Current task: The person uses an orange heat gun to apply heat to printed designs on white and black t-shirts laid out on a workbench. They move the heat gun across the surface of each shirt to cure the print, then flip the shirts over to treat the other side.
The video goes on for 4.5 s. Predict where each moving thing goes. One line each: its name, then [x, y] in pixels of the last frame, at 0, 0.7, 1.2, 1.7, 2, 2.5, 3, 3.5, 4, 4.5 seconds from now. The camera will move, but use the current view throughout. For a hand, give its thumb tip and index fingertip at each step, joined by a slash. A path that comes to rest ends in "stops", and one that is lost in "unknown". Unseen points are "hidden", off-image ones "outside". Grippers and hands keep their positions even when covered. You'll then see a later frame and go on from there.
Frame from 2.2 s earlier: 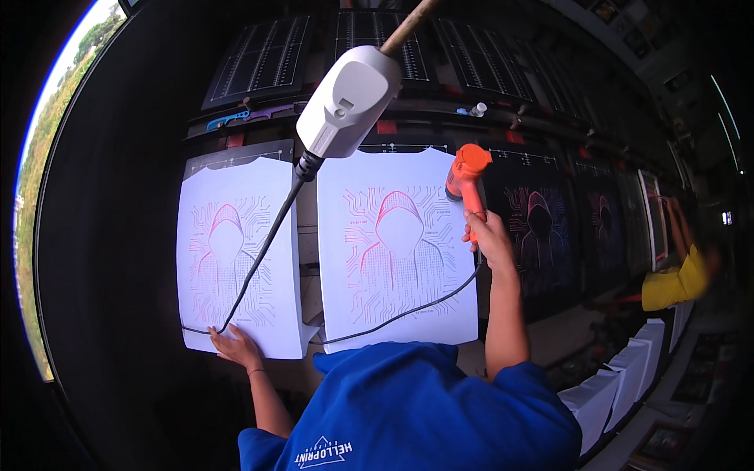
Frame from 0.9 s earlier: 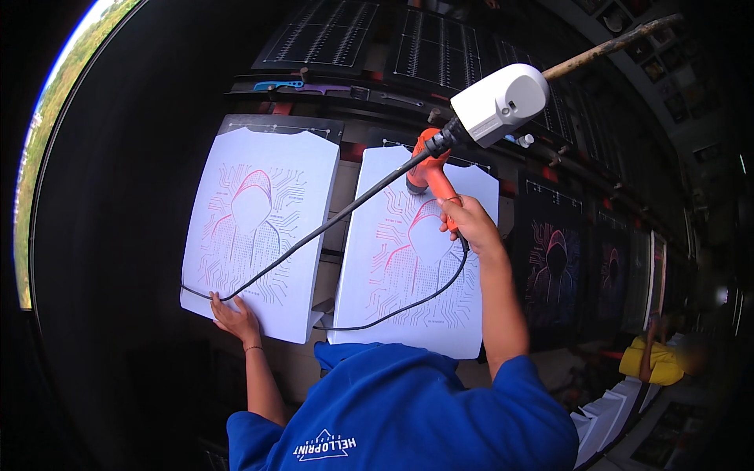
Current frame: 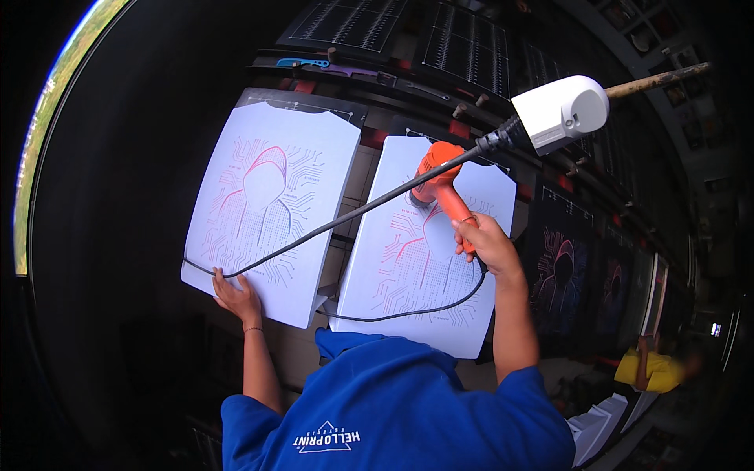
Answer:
orange heat gun: [442, 179] [427, 150] [452, 170] [431, 186] [410, 200] [440, 212] [431, 222] [419, 223] [411, 246] [466, 208]
black power cord: [304, 239] [305, 238] [308, 242] [305, 237] [304, 234] [305, 224] [296, 218] [307, 230] [306, 228] [309, 233]
right hand: [455, 220]/[455, 227] [441, 185]/[440, 195] [464, 207]/[462, 217] [442, 230]/[439, 238] [425, 245]/[425, 251] [447, 256]/[446, 261] [429, 272]/[431, 277] [415, 277]/[417, 280] [419, 296]/[421, 299] [459, 253]/[456, 257]

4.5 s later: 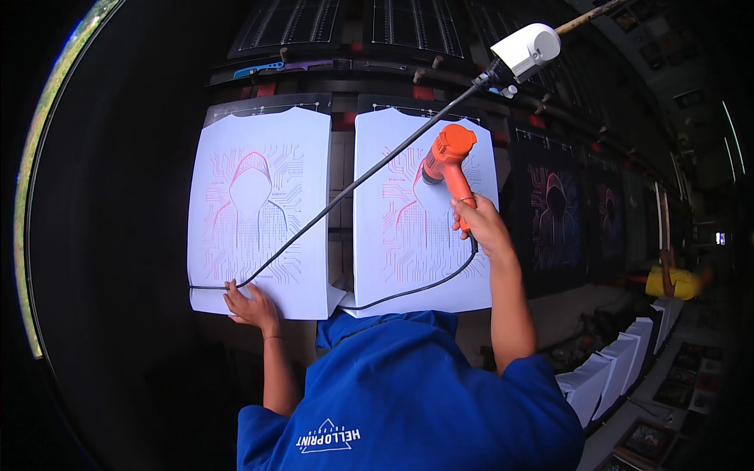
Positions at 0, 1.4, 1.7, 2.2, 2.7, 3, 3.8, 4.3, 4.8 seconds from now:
orange heat gun: [449, 159] [456, 139] [466, 143] [483, 162] [487, 142] [470, 133] [442, 179] [487, 177] [489, 191]
black power cord: [305, 228] hidden [308, 236] [308, 236] [307, 236] [307, 236] [196, 230] [250, 260] [253, 217]
right hand: [454, 201]/[453, 207] [469, 172]/[467, 183] [470, 181]/[470, 190] [489, 201]/[488, 208] [488, 174]/[486, 183] [472, 161]/[470, 169] [459, 221]/[460, 229] [495, 214]/[492, 219] [501, 229]/[492, 227]

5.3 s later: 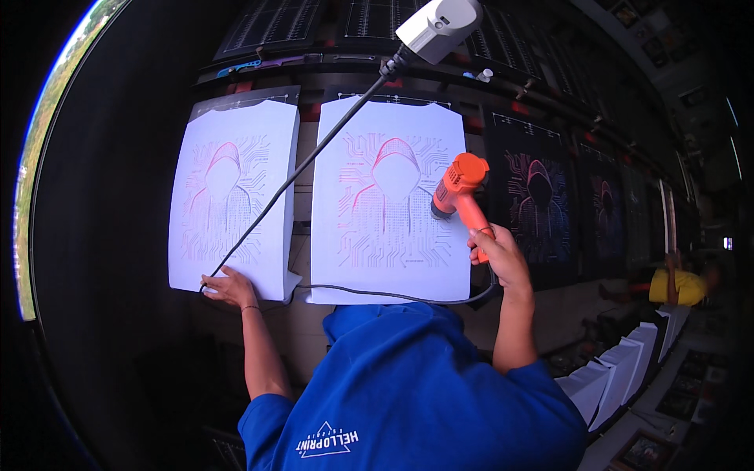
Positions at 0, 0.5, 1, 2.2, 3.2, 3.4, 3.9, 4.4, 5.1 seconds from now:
orange heat gun: [461, 188] [432, 172] [426, 206] [434, 228] [405, 195] [403, 170] [399, 189] [407, 218] [412, 186]
black power cord: [264, 213] [242, 199] [263, 208] hidden [250, 206] [249, 205] [256, 212] [246, 205] [259, 209]
right hand: [472, 231]/[468, 231] [449, 210]/[446, 213] [448, 248]/[448, 249] [459, 272]/[458, 272] [432, 234]/[430, 236] [420, 214]/[421, 219] [421, 234]/[422, 237] [430, 267]/[432, 267] [429, 228]/[430, 233]

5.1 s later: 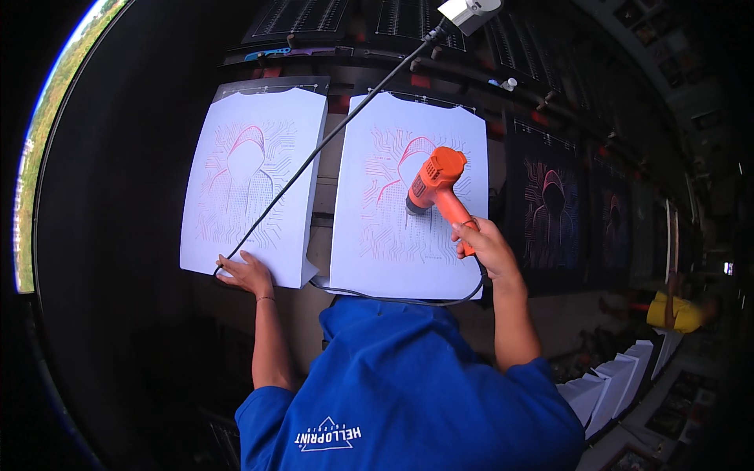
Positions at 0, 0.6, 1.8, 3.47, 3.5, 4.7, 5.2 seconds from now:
orange heat gun: [439, 184] [407, 156] [423, 171] [370, 199] [373, 200] [380, 207] [369, 216]
black power cord: [278, 197] [298, 203] hidden [291, 194] [292, 195] [282, 192] [281, 196]
right hand: [454, 225]/[453, 230] [420, 197]/[420, 202] [426, 215]/[425, 220] [390, 245]/[392, 248] [392, 245]/[395, 248] [406, 247]/[406, 249] [394, 259]/[397, 260]

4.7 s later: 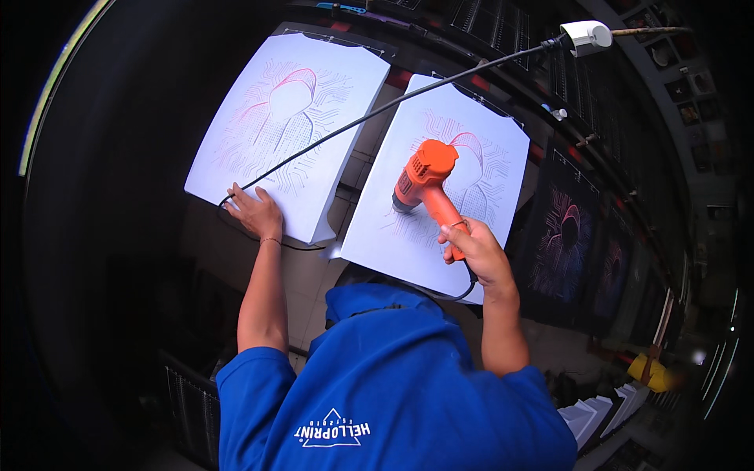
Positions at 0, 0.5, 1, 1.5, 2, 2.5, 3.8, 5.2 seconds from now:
orange heat gun: [429, 180] [416, 186] [404, 206] [418, 212] [435, 204] [440, 220] [406, 217] [431, 192]
black power cord: [318, 142] [315, 146] [316, 145] [316, 145] [316, 145] [317, 140] [325, 161] [318, 173]
right hand: [445, 226]/[440, 230] [430, 234]/[429, 238] [425, 258]/[424, 258] [439, 264]/[435, 264] [453, 250]/[451, 253] [452, 272]/[449, 272] [413, 268]/[413, 266] [413, 237]/[411, 237]

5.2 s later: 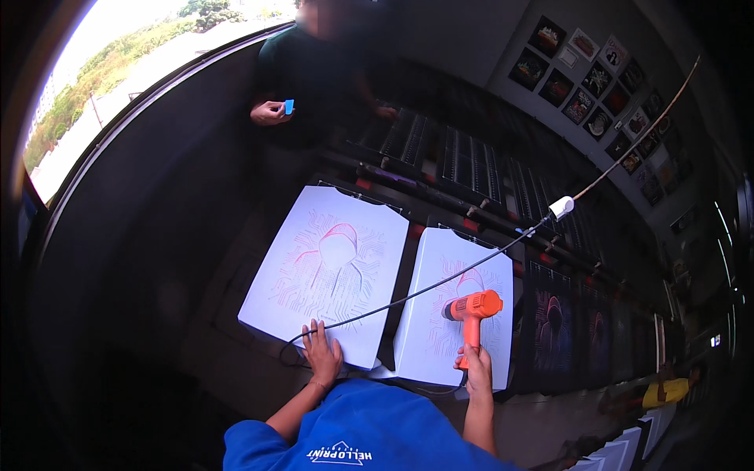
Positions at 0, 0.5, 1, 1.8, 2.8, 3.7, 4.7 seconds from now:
orange heat gun: [474, 314] [451, 324] [534, 373] [618, 377] [567, 271] stops
black power cord: [369, 313] [372, 306] [373, 300] [395, 325] [400, 319] [505, 279] [505, 279]
left hand: [334, 343]/[321, 325] [328, 341]/[316, 322] [325, 362]/[310, 348] [357, 378]/[346, 378] [362, 396]/[351, 395] [517, 448]/[507, 447] [500, 442]/[492, 441]
right hand: [468, 345]/[463, 347] [449, 360]/[444, 360] [528, 404]/[520, 396] [613, 404]/[611, 396] [575, 290]/[570, 295] stops

